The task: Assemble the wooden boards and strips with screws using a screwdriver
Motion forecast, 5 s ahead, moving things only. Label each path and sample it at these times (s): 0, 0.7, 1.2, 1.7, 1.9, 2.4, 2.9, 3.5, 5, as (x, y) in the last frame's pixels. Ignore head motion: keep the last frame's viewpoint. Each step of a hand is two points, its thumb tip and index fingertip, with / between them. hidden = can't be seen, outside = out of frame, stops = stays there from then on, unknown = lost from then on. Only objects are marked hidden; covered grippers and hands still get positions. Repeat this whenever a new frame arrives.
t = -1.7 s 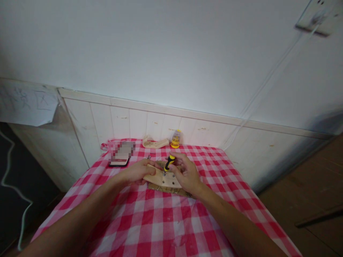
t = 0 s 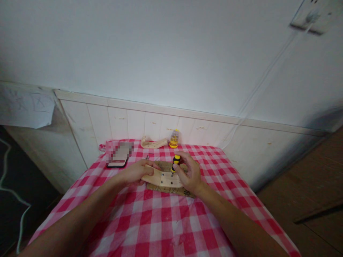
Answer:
yellow and black screwdriver: (175, 164) (173, 165) (175, 165) (175, 164) (170, 163) (168, 162) (167, 162) (168, 162) (167, 165)
right hand: (175, 164)/(174, 154) (174, 167)/(168, 158) (174, 165)/(174, 157) (171, 163)/(174, 157) (167, 163)/(170, 152) (166, 164)/(167, 151) (167, 163)/(166, 150) (168, 164)/(165, 152) (166, 166)/(165, 153)

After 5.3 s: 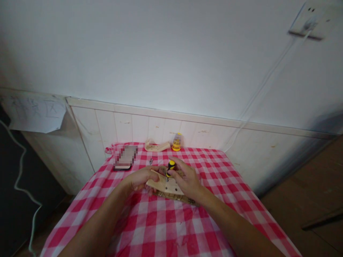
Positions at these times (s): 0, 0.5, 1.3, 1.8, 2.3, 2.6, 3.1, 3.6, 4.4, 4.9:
yellow and black screwdriver: (170, 168) (169, 170) (179, 167) (176, 168) (176, 167) (176, 167) (172, 168) (171, 167) (171, 167) (174, 167)
right hand: (170, 170)/(168, 157) (166, 171)/(164, 161) (177, 164)/(176, 155) (176, 169)/(173, 158) (173, 166)/(173, 157) (172, 166)/(174, 157) (170, 169)/(170, 157) (169, 169)/(169, 156) (168, 170)/(169, 159) (174, 167)/(173, 156)

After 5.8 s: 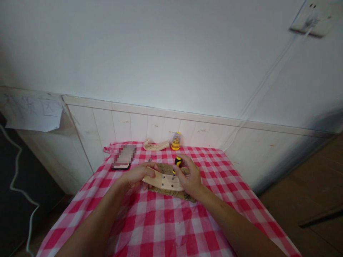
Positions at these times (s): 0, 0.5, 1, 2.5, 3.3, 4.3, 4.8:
yellow and black screwdriver: (177, 165) (176, 167) (175, 168) (170, 167) stops
right hand: (175, 164)/(176, 154) (176, 168)/(173, 159) (173, 169)/(172, 162) (168, 168)/(168, 157) (169, 169)/(164, 159) (165, 171)/(164, 161) (170, 168)/(164, 160)

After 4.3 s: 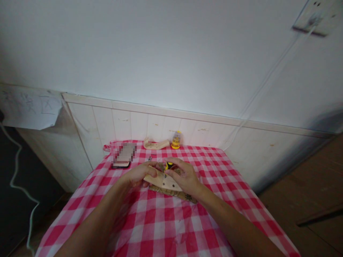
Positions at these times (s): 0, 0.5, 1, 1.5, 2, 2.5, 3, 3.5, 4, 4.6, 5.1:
yellow and black screwdriver: (169, 167) (168, 167) (167, 168) (176, 163) (180, 164) (178, 165) (179, 166) (179, 165) (172, 167) (167, 169) (168, 168)
right hand: (166, 170)/(164, 159) (170, 167)/(164, 159) (168, 168)/(165, 158) (176, 162)/(177, 152) (178, 163)/(179, 155) (176, 165)/(177, 158) (174, 165)/(179, 161) (173, 164)/(178, 157) (168, 168)/(170, 158) (169, 170)/(162, 160) (165, 170)/(166, 161)

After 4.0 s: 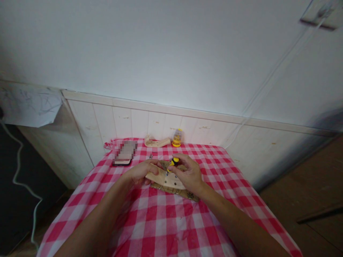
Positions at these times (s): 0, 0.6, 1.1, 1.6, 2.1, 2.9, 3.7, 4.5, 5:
yellow and black screwdriver: (173, 165) (168, 167) (170, 166) (179, 162) (181, 162) (179, 163) (179, 160) (172, 164) (173, 164)
right hand: (169, 165)/(171, 155) (170, 168)/(164, 158) (166, 168)/(167, 159) (177, 162)/(180, 151) (179, 161)/(180, 154) (177, 163)/(176, 153) (176, 160)/(178, 150) (171, 164)/(170, 153) (171, 164)/(170, 154)

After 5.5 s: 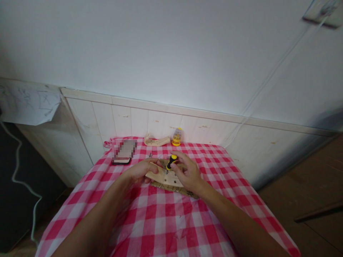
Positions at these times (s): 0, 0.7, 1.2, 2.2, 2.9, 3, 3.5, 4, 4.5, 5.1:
yellow and black screwdriver: (171, 162) (171, 164) (180, 161) (180, 163) (181, 164) (181, 164) (182, 161) (173, 162) stops
right hand: (173, 164)/(171, 152) (167, 165)/(167, 156) (177, 160)/(178, 152) (175, 161)/(175, 155) (177, 162)/(176, 156) (177, 161)/(177, 157) (178, 157)/(180, 151) (172, 160)/(172, 153) stops

